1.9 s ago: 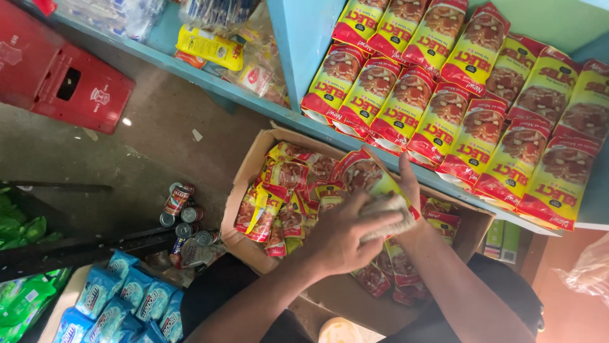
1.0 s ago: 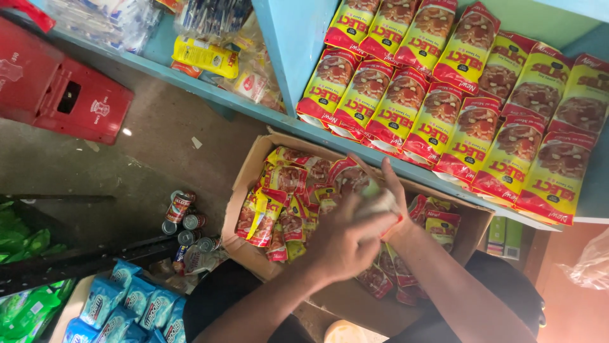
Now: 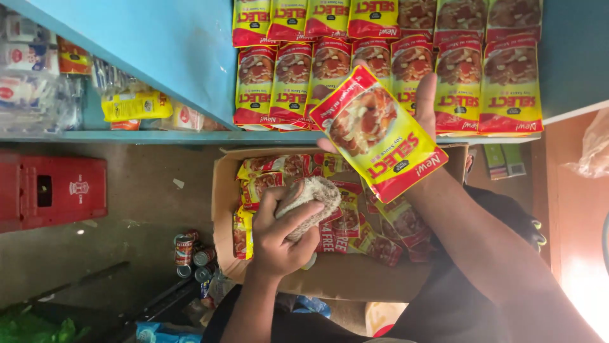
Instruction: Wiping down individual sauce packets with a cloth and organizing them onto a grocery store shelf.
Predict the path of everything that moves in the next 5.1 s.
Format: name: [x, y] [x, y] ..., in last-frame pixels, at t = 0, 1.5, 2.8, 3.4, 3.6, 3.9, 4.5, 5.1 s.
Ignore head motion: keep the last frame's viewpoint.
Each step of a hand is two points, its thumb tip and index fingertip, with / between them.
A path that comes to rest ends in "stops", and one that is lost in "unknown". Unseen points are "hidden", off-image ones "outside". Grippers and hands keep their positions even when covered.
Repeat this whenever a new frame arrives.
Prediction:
yellow and red sauce pouch: [377, 134] [337, 163] [342, 160] [342, 159] [340, 161] [335, 182] [334, 194] [321, 195]
folded gray-beige cloth: [308, 205] [346, 209] [315, 193] [327, 197] [325, 196] [268, 184] [302, 184] [258, 173]
left hand: [312, 225]/[321, 204] [347, 223]/[365, 213] [318, 210]/[333, 194] [326, 213]/[347, 201] [320, 210]/[340, 197] [277, 193]/[281, 176] [309, 202]/[320, 183] [264, 187]/[268, 172]
right hand: [436, 71]/[344, 71] [377, 123]/[318, 115] [391, 104]/[313, 111] [385, 107]/[319, 100] [376, 108]/[315, 107] [353, 120]/[294, 135] [340, 136]/[294, 147] [331, 147]/[286, 162]

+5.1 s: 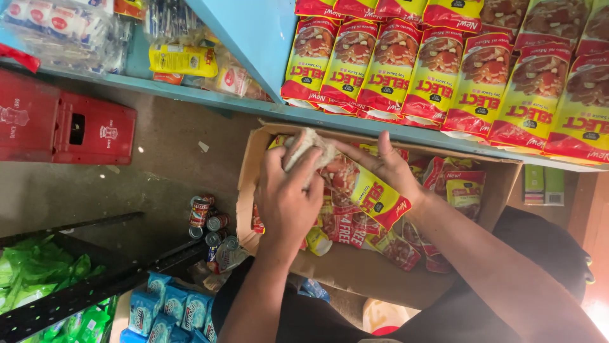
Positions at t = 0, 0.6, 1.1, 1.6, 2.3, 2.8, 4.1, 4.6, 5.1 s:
yellow and red sauce pouch: [364, 188] [365, 186] [392, 165] [395, 161] [397, 153] [392, 152] [357, 175] [358, 173] [374, 186]
folded gray-beige cloth: [307, 152] [318, 157] [307, 159] [315, 161] [347, 177] [387, 216] [382, 201] [382, 194] [346, 169]
left hand: [309, 168]/[319, 153] [323, 178]/[335, 159] [315, 174]/[324, 152] [321, 180]/[332, 159] [345, 194]/[368, 178] [372, 231]/[397, 226] [379, 224]/[407, 202] [379, 217]/[406, 203] [352, 194]/[366, 171]
right hand: [389, 140]/[332, 147] [383, 139]/[328, 145] [435, 112]/[351, 123] [447, 112]/[361, 114] [453, 105]/[365, 108] [443, 109]/[363, 114] [380, 134]/[333, 135] [389, 135]/[341, 132] [405, 125]/[341, 127]

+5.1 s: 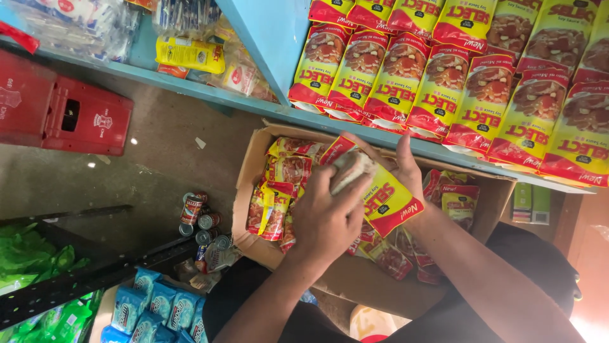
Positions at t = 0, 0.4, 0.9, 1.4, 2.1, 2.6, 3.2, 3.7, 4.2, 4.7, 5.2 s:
yellow and red sauce pouch: [376, 191] [383, 195] [371, 188] [386, 173] [369, 170] [378, 176] [380, 180] [378, 189] [363, 185] [363, 182] [352, 169]
folded gray-beige cloth: [352, 171] [366, 180] [308, 153] [353, 209] [344, 188] [321, 166] [327, 164] [353, 168] [291, 146] [318, 157] [374, 189]
left hand: [356, 197]/[372, 174] [362, 200]/[385, 182] [318, 168]/[317, 144] [337, 173]/[359, 176] [361, 193]/[345, 152] [332, 175]/[315, 138] [338, 182]/[333, 151] [353, 189]/[363, 164] [299, 158]/[297, 132] [318, 171]/[333, 153] [372, 212]/[393, 191]
right hand: [411, 133]/[346, 131] [412, 140]/[351, 136] [405, 135]/[333, 139] [408, 169]/[372, 129] [363, 152]/[356, 133] [386, 130]/[349, 141] [408, 131]/[350, 149] [415, 131]/[347, 137] [411, 131]/[337, 143] [405, 135]/[338, 142] [401, 135]/[346, 139]

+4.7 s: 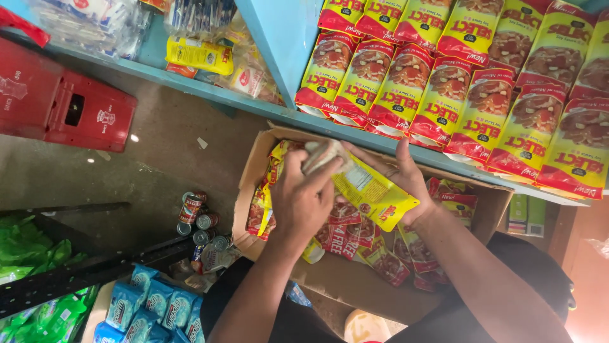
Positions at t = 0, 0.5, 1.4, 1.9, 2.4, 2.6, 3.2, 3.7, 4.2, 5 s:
yellow and red sauce pouch: [368, 187] [357, 174] [389, 156] [390, 156] [363, 171] [394, 159] [413, 143] [407, 146] [407, 137] [400, 142]
folded gray-beige cloth: [325, 160] [379, 193] [373, 192] [388, 198] [389, 200] [378, 195] [335, 191] [326, 184] [340, 183] [342, 180]
left hand: [325, 174]/[340, 157] [377, 216]/[399, 196] [370, 211]/[390, 193] [377, 217]/[405, 213] [379, 217]/[408, 206] [368, 214]/[399, 206] [337, 182]/[328, 155] [328, 177]/[319, 149] [337, 196]/[343, 173] [338, 195]/[341, 174]
right hand: [411, 142]/[345, 146] [406, 142]/[351, 144] [440, 131]/[394, 116] [449, 130]/[395, 112] [412, 147]/[360, 135] [450, 131]/[397, 114] [433, 158]/[416, 130] [424, 149]/[402, 132] [429, 144]/[409, 122] [424, 149]/[399, 124]

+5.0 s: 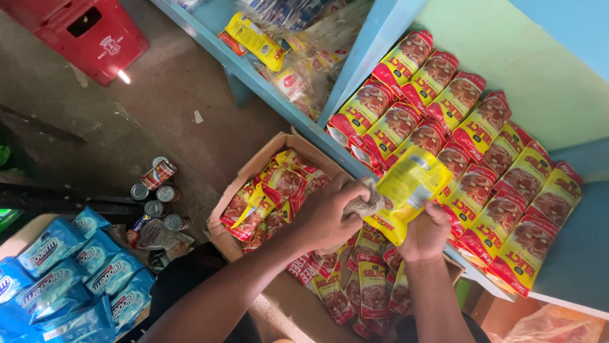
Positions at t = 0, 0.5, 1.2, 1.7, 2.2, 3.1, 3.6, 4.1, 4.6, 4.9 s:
yellow and red sauce pouch: [407, 192] [365, 212] [379, 184] [384, 181] [385, 178] [399, 177] [404, 176] [397, 197] [390, 205] [365, 214]
folded gray-beige cloth: [364, 202] [341, 178] [380, 207] [368, 217] [369, 212] [387, 209] [393, 202] [373, 167] [365, 184] [332, 160]
left hand: [355, 213]/[367, 196] [343, 179]/[347, 160] [377, 227]/[387, 181] unknown
right hand: [427, 205]/[411, 178] [387, 222]/[373, 199] [385, 214]/[372, 195] [386, 208]/[376, 190] [392, 204]/[381, 187] [412, 198]/[397, 185] [408, 200]/[397, 191] [416, 206]/[400, 185] [390, 223]/[384, 194] [373, 235]/[365, 206]

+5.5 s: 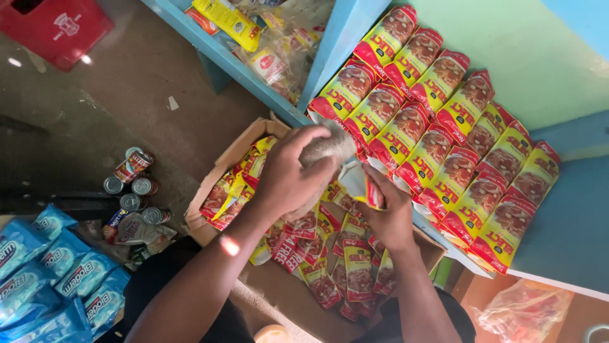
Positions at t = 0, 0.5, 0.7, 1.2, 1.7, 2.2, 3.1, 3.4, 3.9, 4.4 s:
yellow and red sauce pouch: [361, 185] [354, 191] [352, 193] [355, 194] [370, 183] [386, 193] [364, 197] [364, 186] [368, 191] [339, 228]
folded gray-beige cloth: [325, 152] [334, 174] [335, 184] [323, 164] [310, 143] [334, 157] [322, 172] [319, 175] [318, 226] hidden
left hand: [332, 157]/[330, 133] [329, 180]/[336, 166] [332, 191]/[335, 183] [339, 198]/[341, 188] [311, 155]/[316, 143] [335, 168]/[344, 153] [342, 210]/[351, 204] [313, 184]/[314, 172] [351, 190]/[344, 205] [331, 212]/[329, 210]
right hand: [360, 198]/[366, 168] [361, 196]/[356, 172] [357, 195]/[352, 175] [355, 197]/[348, 178] [357, 194]/[361, 176] [364, 199]/[369, 180] [363, 207]/[350, 180] [362, 197]/[361, 175] [365, 190]/[372, 170] [352, 245]/[341, 200]

